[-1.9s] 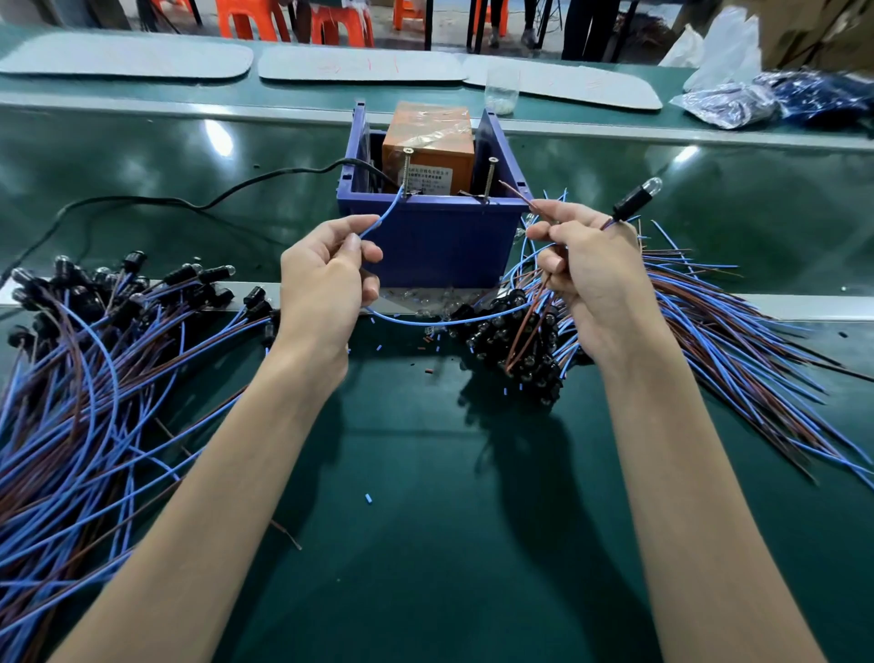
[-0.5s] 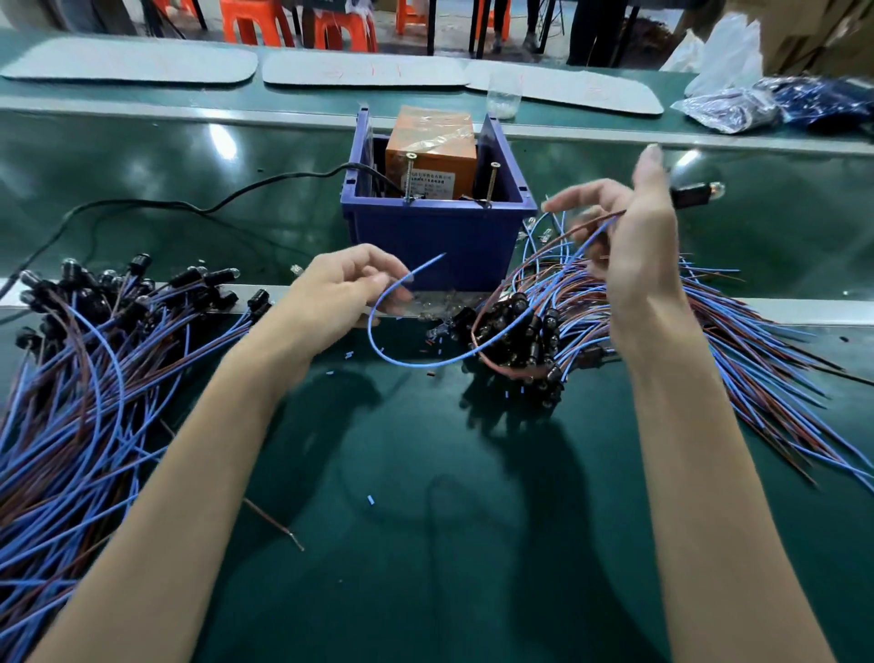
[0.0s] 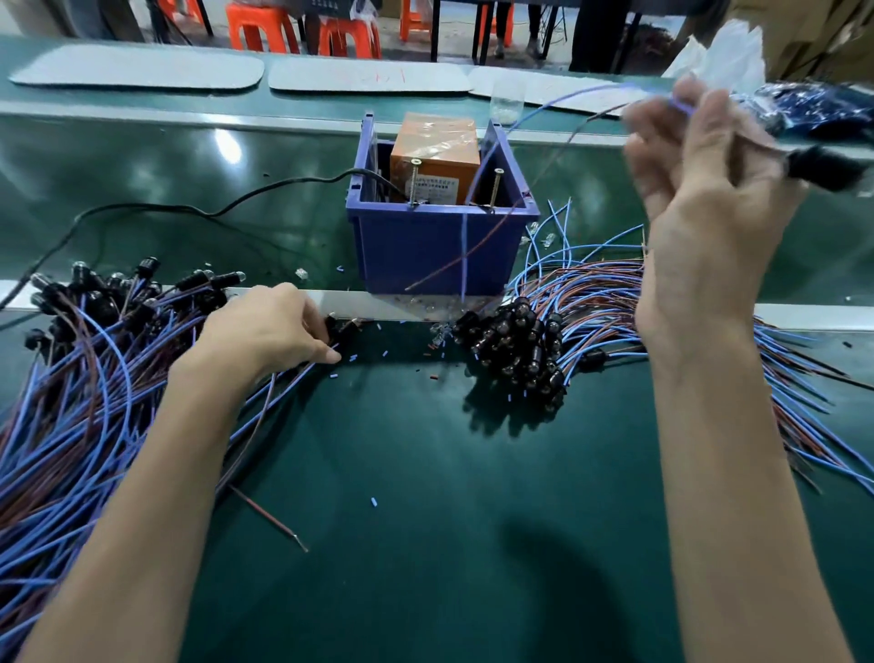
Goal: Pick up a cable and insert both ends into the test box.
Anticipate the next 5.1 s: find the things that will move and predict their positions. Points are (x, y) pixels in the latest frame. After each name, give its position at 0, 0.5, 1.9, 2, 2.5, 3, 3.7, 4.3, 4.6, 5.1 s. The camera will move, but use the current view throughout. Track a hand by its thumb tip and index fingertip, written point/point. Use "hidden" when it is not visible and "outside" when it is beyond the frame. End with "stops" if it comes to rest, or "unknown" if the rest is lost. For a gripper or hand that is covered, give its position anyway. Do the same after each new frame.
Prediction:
blue and brown cable with black bulb socket: (554, 241) (608, 124) hidden hidden hidden hidden hidden hidden hidden hidden
blue and brown cable with black bulb socket: (259, 413) (263, 414) (450, 259) (461, 230) (501, 258) (530, 339) (519, 377) (491, 373) (466, 385) (485, 356)
left hand: (344, 359)/(328, 351) (346, 352)/(335, 354) (463, 249)/(459, 235) (464, 222)/(449, 246) (337, 255)/(395, 238) (394, 195)/(420, 240) (491, 232)/(477, 312) (430, 208)/(446, 227) (423, 185)/(448, 185) (378, 236)/(396, 204)

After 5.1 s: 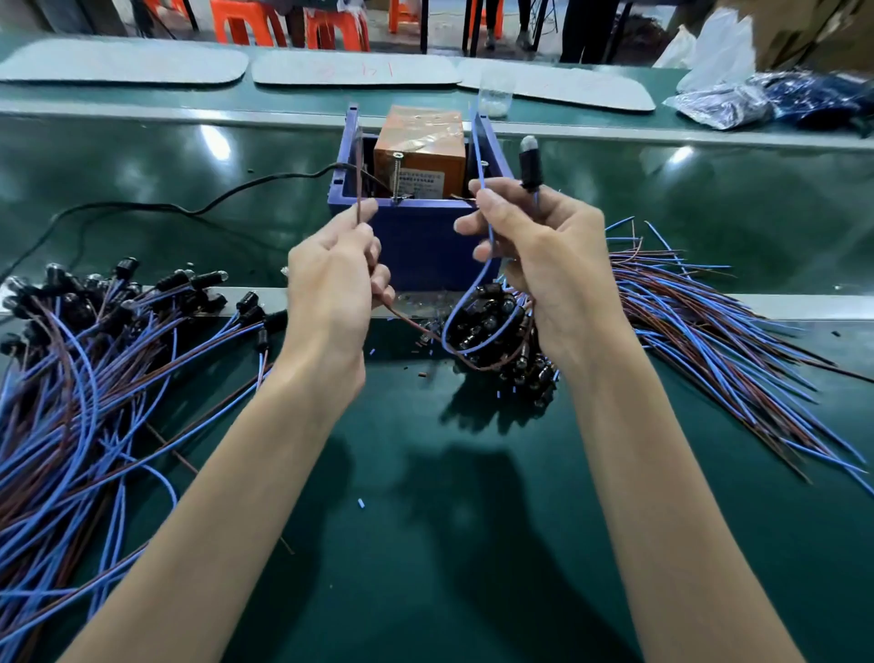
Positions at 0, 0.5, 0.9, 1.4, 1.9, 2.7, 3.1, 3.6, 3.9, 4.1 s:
blue and brown cable with black bulb socket: (471, 353) (517, 323) (522, 322) (533, 314) (533, 310) (533, 313) (516, 334) (489, 205) (777, 51) (589, 149)
blue and brown cable with black bulb socket: (179, 436) (179, 436) (179, 436) (179, 436) (179, 436) (179, 436) (179, 436) (179, 436) (234, 398) (234, 398)
left hand: (360, 232)/(378, 198) (342, 221)/(344, 188) (345, 225)/(362, 213) (344, 231)/(365, 216) (341, 234)/(366, 218) (342, 234)/(367, 219) (355, 274)/(376, 273) (290, 309)/(280, 301) (320, 316)/(298, 321) (325, 321)/(303, 326)
right hand: (479, 196)/(475, 190) (538, 206)/(523, 193) (550, 219)/(532, 202) (556, 227)/(534, 203) (564, 229)/(537, 208) (560, 232)/(533, 210) (574, 164)/(529, 163) (622, 110)/(575, 113) (795, 10)/outside (615, 177)/(589, 136)

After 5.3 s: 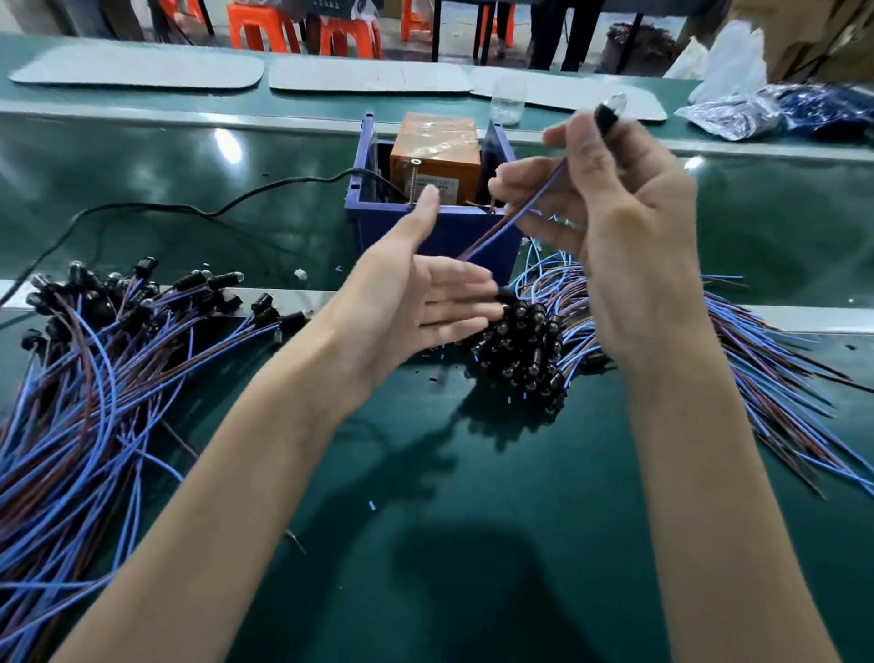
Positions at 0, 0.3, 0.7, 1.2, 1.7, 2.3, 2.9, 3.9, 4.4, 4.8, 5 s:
blue and brown cable with black bulb socket: (492, 235) (505, 252) (541, 363) (534, 374) (507, 361) (502, 381) (516, 366) (502, 343) (498, 351) (506, 358) (506, 357)
left hand: (437, 194)/(498, 285) (309, 229)/(367, 218) (445, 212)/(467, 258) (487, 253)/(505, 306) (469, 218)/(504, 246) (473, 233)/(503, 284) (405, 248)/(444, 245) (369, 235)/(382, 222) (365, 233)/(380, 216) (381, 237)/(390, 221) (385, 232)/(392, 214)
right hand: (574, 121)/(549, 140) (668, 84)/(619, 122) (641, 136)/(642, 156) (602, 153)/(575, 155) (513, 179)/(493, 204) (480, 227)/(495, 238) (537, 204)/(518, 213) (557, 244)/(537, 222) (546, 237)/(528, 213) stops

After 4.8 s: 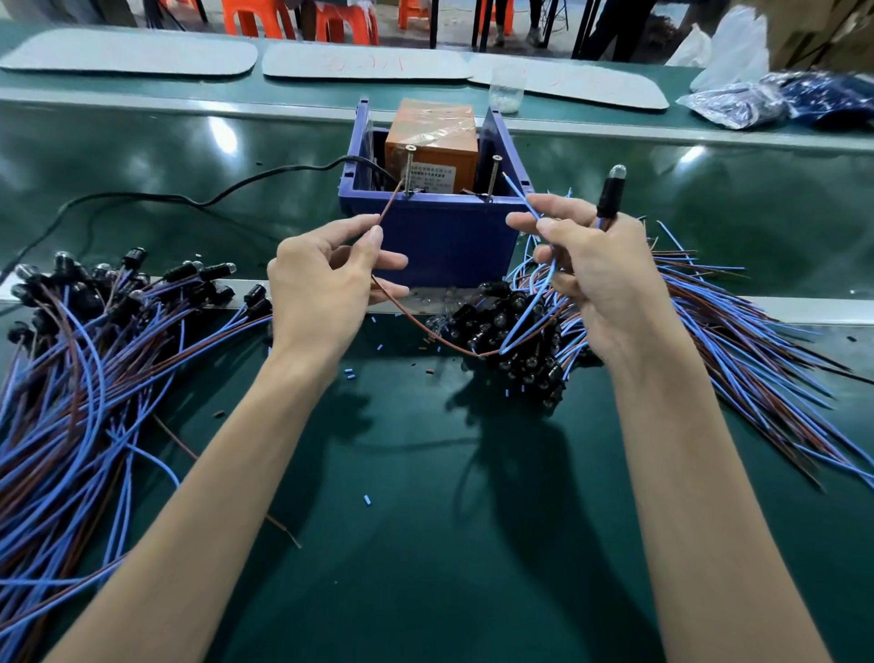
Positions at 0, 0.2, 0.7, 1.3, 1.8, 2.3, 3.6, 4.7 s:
blue and brown cable with black bulb socket: (503, 350) (503, 350) (505, 354) (510, 355) (512, 357) (513, 361) (574, 243) hidden
blue and brown cable with black bulb socket: hidden hidden hidden hidden hidden hidden (174, 360) (465, 219)
left hand: (375, 226)/(384, 210) (379, 221)/(387, 203) (381, 226)/(395, 208) (384, 228)/(397, 208) (386, 230)/(402, 209) (391, 232)/(412, 220) (319, 302)/(315, 295) (457, 211)/(486, 318)
right hand: (542, 226)/(524, 202) (541, 228)/(523, 203) (537, 230)/(517, 206) (537, 231)/(517, 207) (537, 232)/(515, 210) (535, 239)/(511, 216) (543, 268)/(549, 291) (516, 145)/(470, 180)

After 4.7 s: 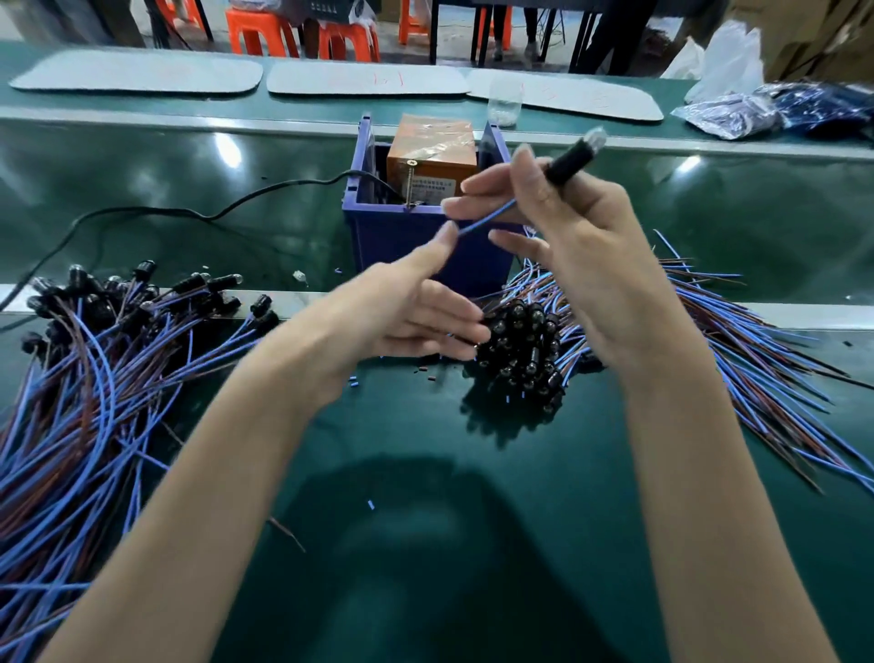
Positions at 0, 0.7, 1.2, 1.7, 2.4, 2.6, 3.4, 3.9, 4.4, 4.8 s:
blue and brown cable with black bulb socket: (464, 232) (507, 372) (505, 380) (495, 375) (495, 402) (494, 399) (502, 353) (503, 365) stops
left hand: (457, 223)/(486, 325) (451, 224)/(457, 282) (478, 260)/(484, 318) (472, 263)/(475, 321) (444, 237)/(458, 275) (442, 235)/(461, 271) (360, 246)/(389, 210) (380, 247)/(389, 228) (377, 259)/(394, 235) (379, 264)/(403, 240)
right hand: (513, 160)/(470, 194) (519, 196)/(506, 211) (502, 210)/(501, 214) (510, 201)/(520, 205) (457, 245)/(453, 246) (454, 240)/(459, 246) (543, 238)/(528, 208) (532, 249)/(509, 228) stops

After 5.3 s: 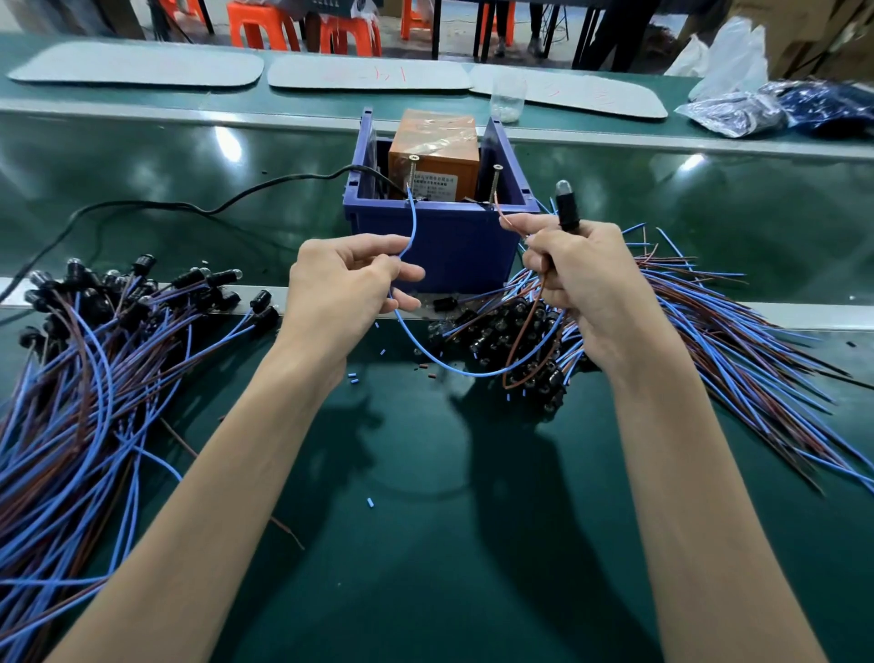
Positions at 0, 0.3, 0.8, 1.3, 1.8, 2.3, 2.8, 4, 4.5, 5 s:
blue and brown cable with black bulb socket: (508, 370) (510, 369) (510, 369) (514, 370) (489, 382) (572, 280) (675, 155) hidden hidden hidden
blue and brown cable with black bulb socket: (212, 508) (212, 508) (212, 508) (212, 508) (212, 508) (212, 508) (216, 510) (473, 236) (484, 288) (499, 384)
left hand: (386, 264)/(414, 242) (385, 263)/(413, 244) (388, 260)/(413, 241) (392, 263)/(415, 244) (398, 303)/(435, 300) (304, 322)/(287, 312) (318, 363)/(290, 359) (442, 160)/(499, 285) (263, 222)/(294, 221) (456, 239)/(484, 292)
right hand: (535, 238)/(500, 224) (534, 237)/(499, 223) (530, 235)/(525, 235) (532, 237)/(509, 233) (563, 183)/(505, 259) unknown

